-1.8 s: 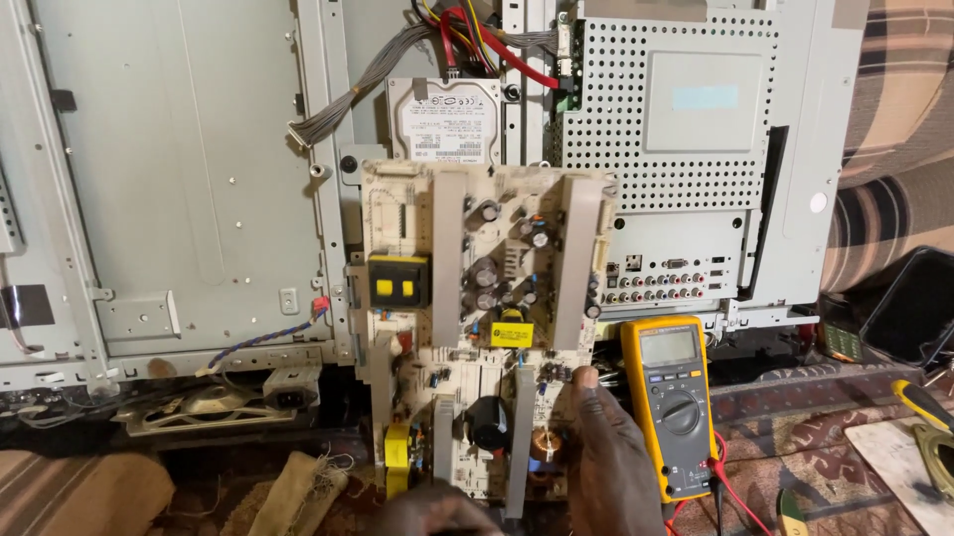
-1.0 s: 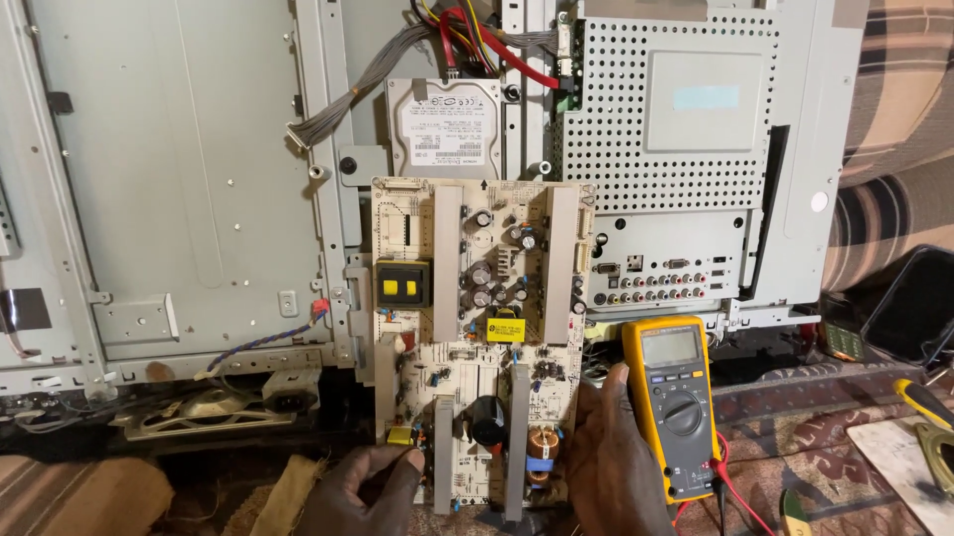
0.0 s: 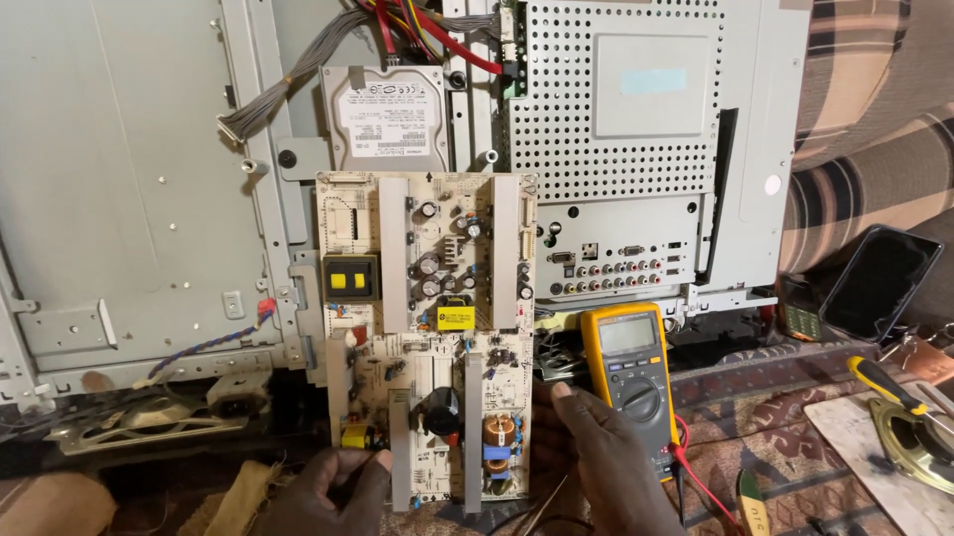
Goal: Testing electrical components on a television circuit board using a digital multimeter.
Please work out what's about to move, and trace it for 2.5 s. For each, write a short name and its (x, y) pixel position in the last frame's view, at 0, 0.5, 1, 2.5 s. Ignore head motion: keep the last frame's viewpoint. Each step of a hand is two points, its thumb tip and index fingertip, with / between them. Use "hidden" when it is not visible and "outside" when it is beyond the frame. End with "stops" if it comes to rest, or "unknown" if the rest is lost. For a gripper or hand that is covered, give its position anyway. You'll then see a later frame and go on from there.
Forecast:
right hand: (558, 385)/(524, 389) (556, 418)/(549, 441) (609, 433)/(606, 452) (644, 396)/(644, 411)

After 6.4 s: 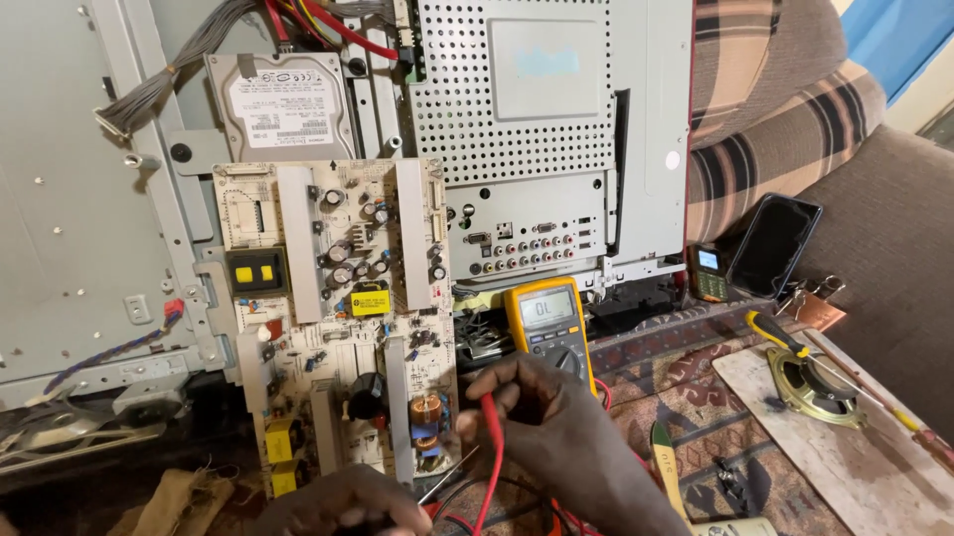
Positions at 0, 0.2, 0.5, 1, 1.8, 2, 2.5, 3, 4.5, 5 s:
red multimeter probe: (490, 414) (521, 386) (499, 382) (498, 362) (500, 381) (502, 393) (492, 439) (488, 451) (464, 459) (465, 457)
black multimeter probe: hidden (398, 498) (365, 479) (358, 447) (405, 460) (419, 487) (413, 490) (411, 501) (416, 496) (417, 494)
left hand: (343, 510)/(409, 491) (372, 470)/(408, 438) (393, 455)/(386, 419) (394, 429)/(389, 398) (409, 464)/(423, 429) (424, 485)/(427, 466) (435, 500)/(422, 476) (427, 493)/(415, 487) (428, 489)/(422, 481) (428, 485)/(422, 480)
right hand: (460, 418)/(466, 403) (489, 371)/(475, 393) (498, 370)/(480, 369) (492, 366)/(484, 349) (501, 377)/(479, 375) (499, 389)/(484, 389) (487, 438)/(476, 441) (480, 453)/(472, 452) (442, 458)/(447, 465) (443, 456)/(448, 461)

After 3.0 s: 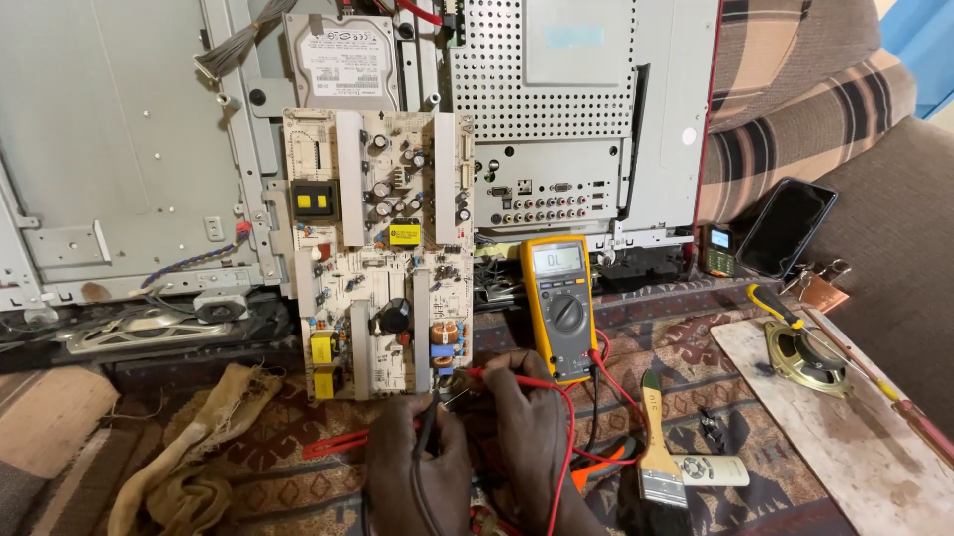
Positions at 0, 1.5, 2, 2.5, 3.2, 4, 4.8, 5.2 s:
red multimeter probe: (499, 377) (478, 384) (479, 383) (479, 383) (486, 382) (512, 334) (501, 309) (494, 306)
black multimeter probe: (429, 417) (433, 415) (434, 414) (433, 414) (435, 413) (421, 350) (445, 334) (437, 328)
left hand: (443, 411)/(433, 406) (444, 410)/(439, 404) (444, 408)/(439, 404) (442, 407)/(438, 402) (446, 408)/(442, 396) (437, 341)/(431, 320) (462, 342)/(454, 309) (448, 335)/(443, 302)
right hand: (492, 377)/(485, 377) (458, 381)/(463, 388) (460, 380)/(463, 385) (459, 379)/(463, 383) (477, 379)/(476, 382) (512, 330)/(496, 324) (496, 304)/(486, 297) (490, 301)/(479, 294)

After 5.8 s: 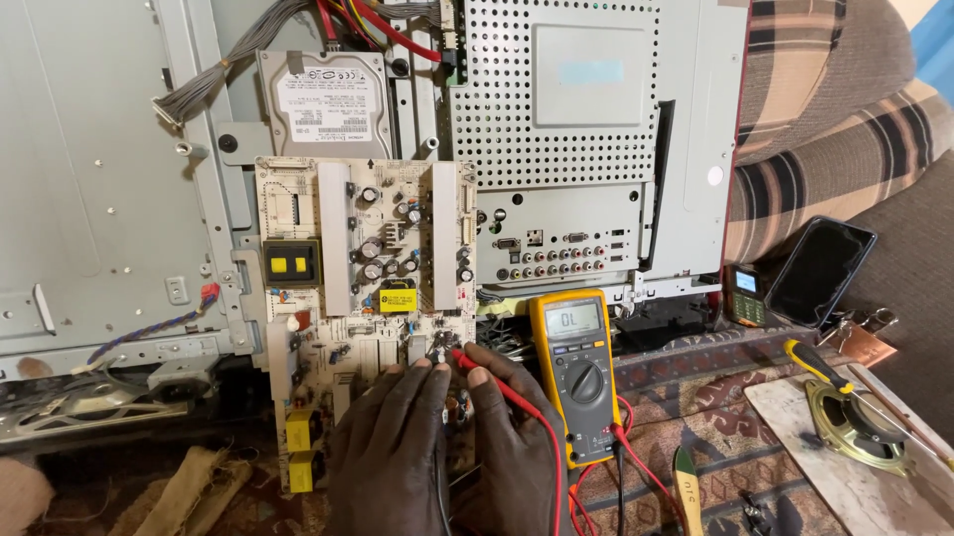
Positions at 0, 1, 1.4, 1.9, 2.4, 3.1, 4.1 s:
red multimeter probe: (489, 378) (489, 377) (486, 384) (482, 386) (497, 387) (511, 367) (450, 435)
black multimeter probe: (440, 396) (431, 404) (425, 410) (423, 410) (429, 409) (417, 403) (428, 396)
left hand: (465, 427)/(443, 366) (449, 413)/(445, 380) (437, 409)/(438, 382) (438, 406)/(436, 379) (445, 409)/(441, 373) (437, 406)/(422, 372) (434, 409)/(421, 345)
right hand: (476, 370)/(467, 351) (481, 371)/(466, 355) (475, 381)/(459, 370) (472, 385)/(459, 371) (484, 379)/(468, 370) (491, 373)/(495, 350) (432, 413)/(453, 364)

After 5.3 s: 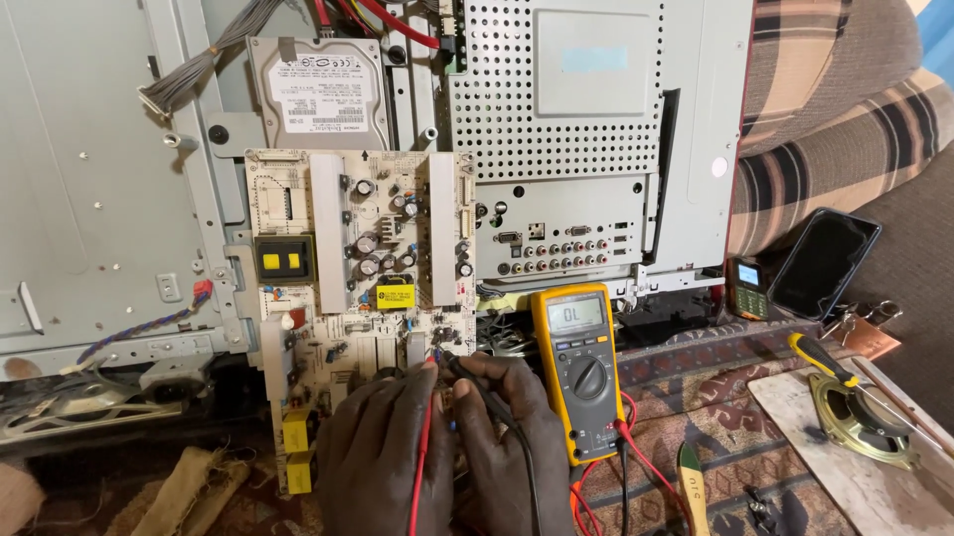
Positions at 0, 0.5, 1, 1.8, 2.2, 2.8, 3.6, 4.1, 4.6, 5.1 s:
red multimeter probe: (428, 390) (431, 389) (432, 390) (436, 390) (434, 389) (441, 395) (448, 390) stops
black multimeter probe: (480, 390) (483, 388) (484, 388) (483, 388) (482, 384) (491, 391) (505, 382) stops
left hand: (445, 402)/(432, 368) (449, 409)/(436, 366) (453, 414)/(438, 359) (458, 413)/(440, 361) (456, 418)/(439, 360) (458, 405)/(448, 368) (463, 404)/(453, 363) stops
right hand: (463, 386)/(462, 365) (468, 384)/(463, 368) (468, 381)/(461, 369) (467, 382)/(461, 369) (470, 382)/(463, 370) (481, 388)/(472, 371) (492, 377)/(486, 363) stops

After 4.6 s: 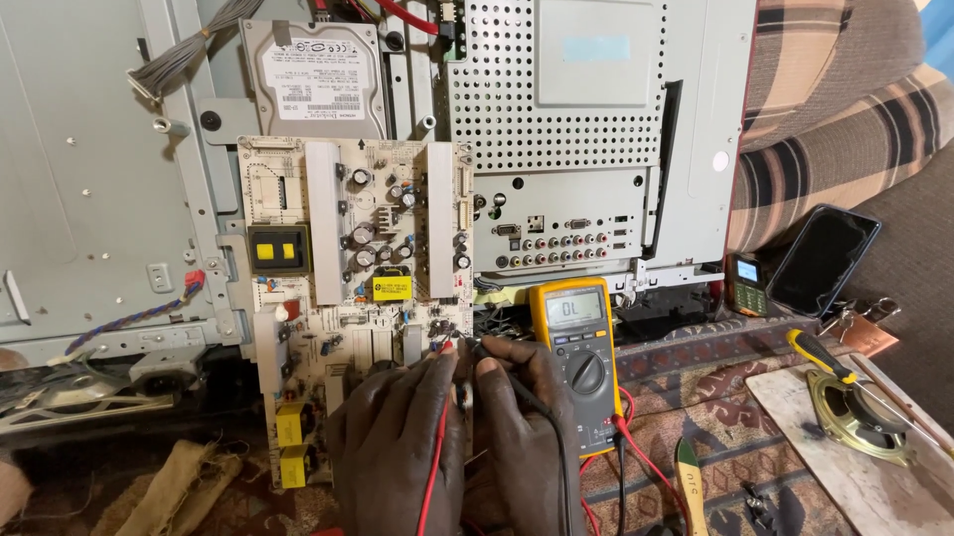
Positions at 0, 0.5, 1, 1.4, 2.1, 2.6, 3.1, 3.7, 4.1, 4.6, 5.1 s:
red multimeter probe: (446, 381) (446, 382) (443, 383) (443, 382) (396, 388) (275, 401) (262, 410) (285, 403) (290, 405) (288, 406) (283, 400)
black multimeter probe: (504, 374) (504, 373) (502, 373) (504, 374) (512, 375) (403, 403) (398, 397) (389, 398) (376, 395) (364, 396) (368, 389)
left hand: (466, 404)/(453, 352) (465, 403)/(451, 350) (467, 404)/(449, 351) (468, 400)/(450, 350) (411, 403)/(404, 358) (295, 398)/(298, 369) (289, 395)/(285, 376) (310, 400)/(299, 364) (315, 398)/(309, 369) (315, 398)/(304, 368) (306, 395)/(297, 365)
right hand: (488, 365)/(481, 351) (489, 368)/(482, 352) (488, 367)/(481, 351) (488, 367)/(482, 351) (498, 366)/(489, 350) (392, 395)/(388, 371) (380, 391)/(380, 369) (362, 389)/(368, 367) (359, 398)/(365, 363) (347, 399)/(348, 360) (344, 396)/(354, 354)

